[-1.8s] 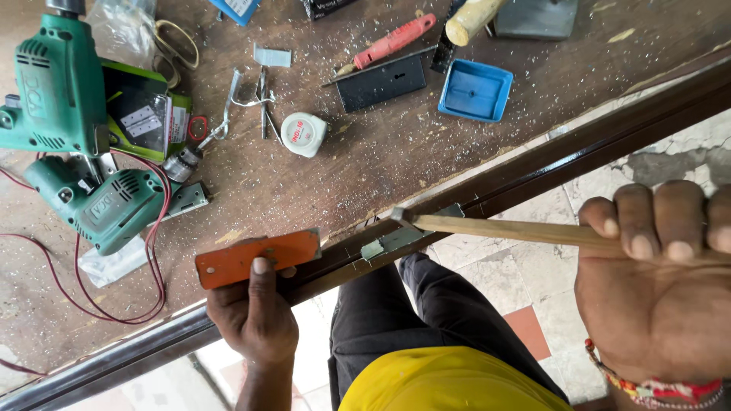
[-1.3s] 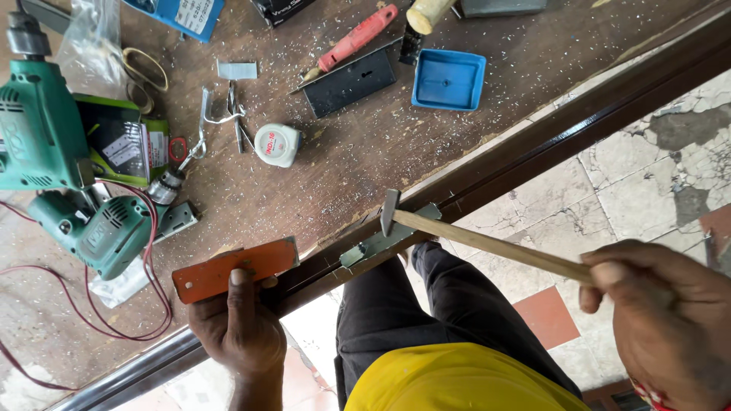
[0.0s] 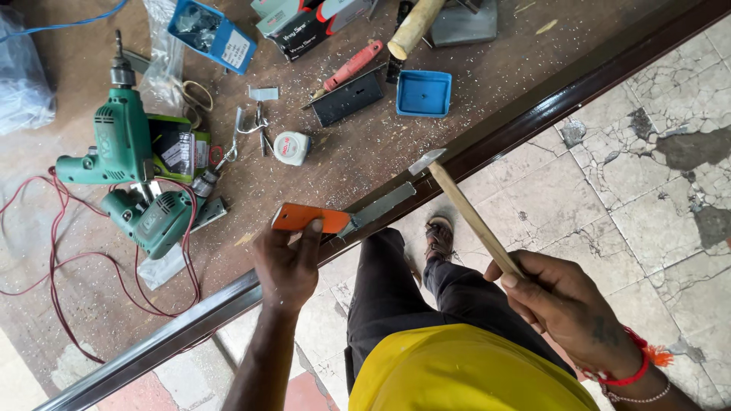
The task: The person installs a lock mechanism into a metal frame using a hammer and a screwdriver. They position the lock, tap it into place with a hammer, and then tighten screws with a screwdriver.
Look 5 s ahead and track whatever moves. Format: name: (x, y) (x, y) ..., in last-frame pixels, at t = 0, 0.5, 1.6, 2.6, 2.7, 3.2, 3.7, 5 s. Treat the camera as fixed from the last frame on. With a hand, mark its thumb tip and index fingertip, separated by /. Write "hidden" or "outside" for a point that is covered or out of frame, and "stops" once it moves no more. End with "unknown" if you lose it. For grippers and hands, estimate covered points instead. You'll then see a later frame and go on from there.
small wooden-handled hammer: (473, 220) (466, 219) (342, 123) (427, 269) (409, 270) (412, 258) (442, 253) (494, 212)
flat orange scraper blade: (312, 219) (318, 215) (329, 206) (281, 205) (281, 206) (280, 204) (343, 261) (356, 246)
left hand: (314, 222)/(314, 220) (318, 215)/(317, 211) (330, 207)/(325, 206) (283, 208)/(286, 206) (282, 209)/(288, 207) (282, 207)/(285, 203) (338, 261)/(335, 247) (359, 234)/(357, 221)
right hand: (507, 278)/(489, 279) (504, 274)/(488, 275) (411, 142)/(373, 103) (443, 296)/(440, 263) (423, 294)/(416, 259) (430, 279)/(422, 253) (476, 273)/(442, 267) (508, 287)/(506, 290)

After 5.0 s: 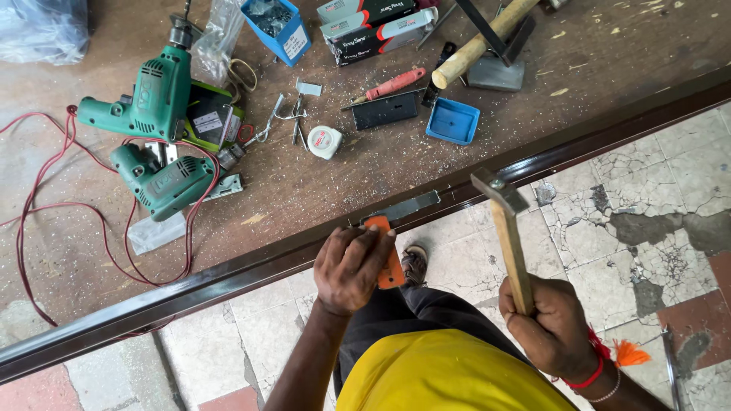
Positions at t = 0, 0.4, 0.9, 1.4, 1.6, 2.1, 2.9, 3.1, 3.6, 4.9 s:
small wooden-handled hammer: (511, 245) (463, 330) (448, 291) (493, 283) (497, 287) (510, 247) (453, 175) (445, 171) (440, 179) (503, 208)
flat orange scraper blade: (384, 251) (386, 249) (387, 246) (388, 248) (386, 252) (410, 255) (407, 237) (403, 233) (403, 235) (399, 231)
left hand: (387, 242)/(391, 228) (385, 245)/(392, 228) (390, 243)/(392, 225) (389, 252)/(392, 230) (389, 256)/(393, 234) (419, 250)/(425, 229) (394, 236)/(407, 244) (390, 230)/(403, 241) (388, 232)/(401, 240) (386, 225)/(396, 238)
right hand: (514, 314)/(513, 316) (476, 308)/(491, 299) (468, 292)/(491, 287) (494, 282)/(506, 289) (496, 287)/(508, 295) (492, 280)/(479, 284) (430, 239)/(429, 230) (428, 230)/(428, 229) (420, 251)/(420, 230) (499, 243)/(478, 242)

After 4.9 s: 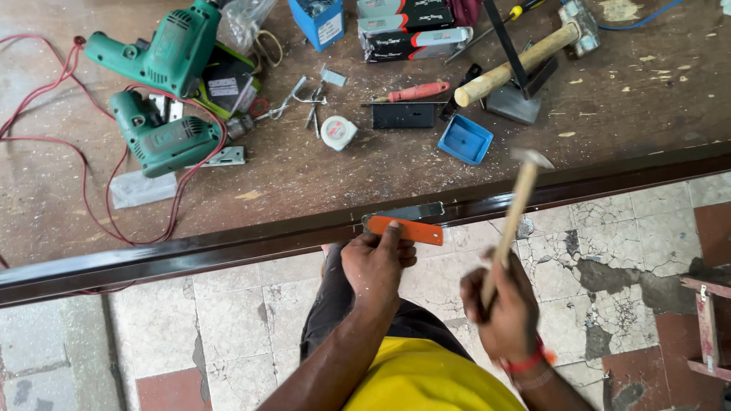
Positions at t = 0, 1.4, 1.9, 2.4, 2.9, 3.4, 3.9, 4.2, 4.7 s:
small wooden-handled hammer: (511, 226) (486, 278) (498, 276) (491, 263) (500, 268) (496, 269) (518, 276) (461, 274) (527, 264)
flat orange scraper blade: (404, 229) (409, 221) (404, 224) (406, 227) (404, 230) (404, 226) (403, 226) (405, 221) (420, 228)
left hand: (393, 222)/(400, 236) (397, 217)/(402, 231) (392, 214)/(399, 226) (397, 224)/(404, 235) (393, 224)/(401, 235) (391, 222)/(400, 233) (389, 224)/(396, 232) (393, 222)/(398, 230) (416, 240)/(412, 231)
right hand: (501, 259)/(480, 255) (462, 318)/(453, 330) (474, 308)/(464, 317) (478, 301)/(469, 317) (494, 297)/(483, 313) (492, 297)/(481, 315) (494, 307)/(478, 319) (468, 307)/(457, 326) (519, 294)/(501, 312)

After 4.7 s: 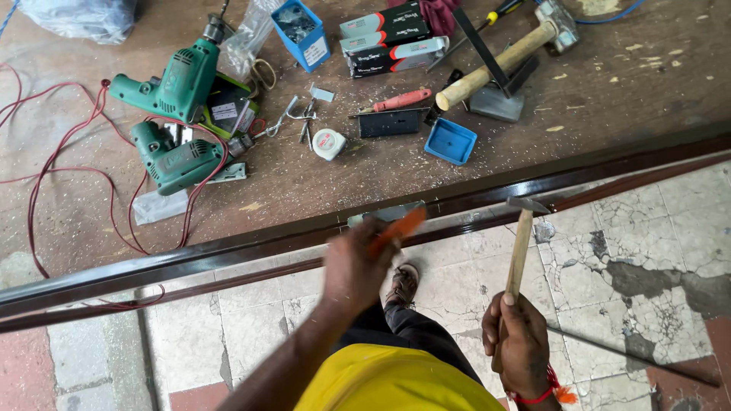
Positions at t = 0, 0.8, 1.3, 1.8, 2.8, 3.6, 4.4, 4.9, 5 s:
small wooden-handled hammer: (517, 263) (460, 256) (394, 265) (406, 269) (453, 248) (413, 254) (436, 257) (455, 258) (463, 262)
flat orange scraper blade: (397, 229) (365, 211) (361, 214) (360, 216) (362, 216) (362, 218) (364, 216) (360, 213) (359, 209)
left hand: (394, 240)/(391, 232) (355, 213)/(356, 208) (350, 206)/(356, 210) (354, 206)/(350, 215) (351, 214)/(347, 218) (354, 213)/(351, 217) (354, 211)/(351, 216) (350, 208)/(349, 210) (349, 206)/(349, 206)
right hand: (511, 294)/(494, 313) (476, 299)/(446, 284) (416, 291)/(384, 296) (432, 291)/(398, 302) (458, 284)/(431, 297) (433, 295)/(414, 315) (441, 298)/(426, 322) (458, 297)/(440, 317) (469, 300)/(449, 318)

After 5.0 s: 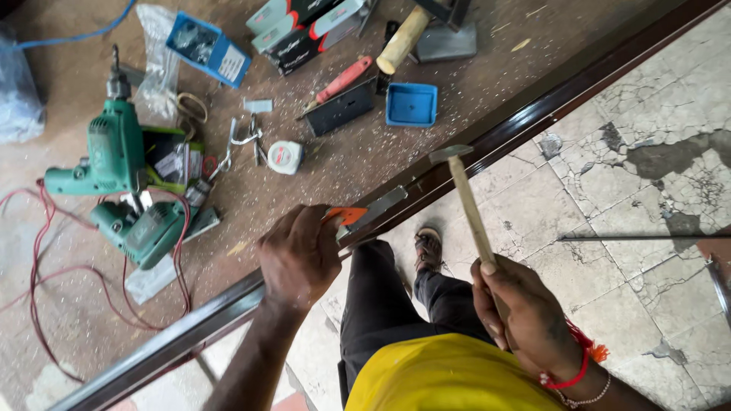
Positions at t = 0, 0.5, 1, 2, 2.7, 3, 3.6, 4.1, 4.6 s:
small wooden-handled hammer: (475, 223) (475, 232) (437, 244) (459, 224) (429, 214) (365, 146) (353, 133) stops
flat orange scraper blade: (343, 216) (348, 219) (354, 219) (338, 222) (278, 228) (275, 222) (271, 219) (276, 222) (271, 230)
left hand: (331, 216)/(331, 216) (338, 219)/(334, 230) (337, 221)/(337, 228) (325, 222)/(325, 224) (268, 228)/(263, 231) (268, 224)/(263, 224) (262, 221)/(257, 222) (267, 225)/(261, 226) (266, 229)/(261, 234)
right hand: (494, 264)/(479, 289) (487, 271)/(475, 298) (463, 283)/(456, 308) (477, 276)/(472, 302) (446, 244)/(446, 218) (379, 153)/(379, 145) (375, 269)/(368, 240) (367, 259)/(362, 236) (362, 234)/(365, 247)

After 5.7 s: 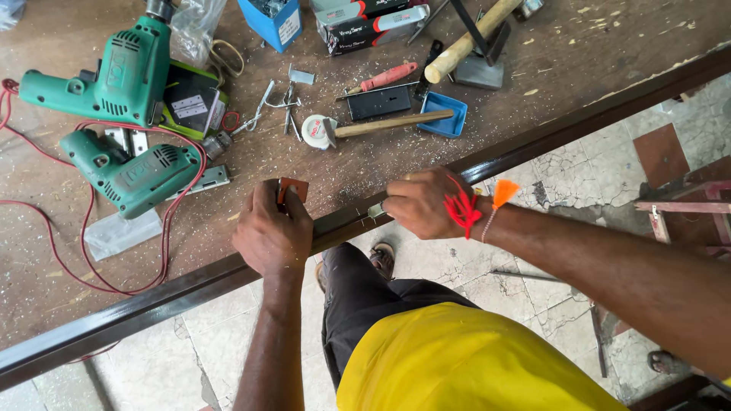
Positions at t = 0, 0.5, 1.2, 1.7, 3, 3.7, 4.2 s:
right hand: (396, 215)/(407, 212) (398, 216)/(401, 208) (394, 237)/(387, 208) (390, 235)/(401, 233) (383, 213)/(377, 212) (383, 214)/(377, 213) (382, 205)/(382, 220)

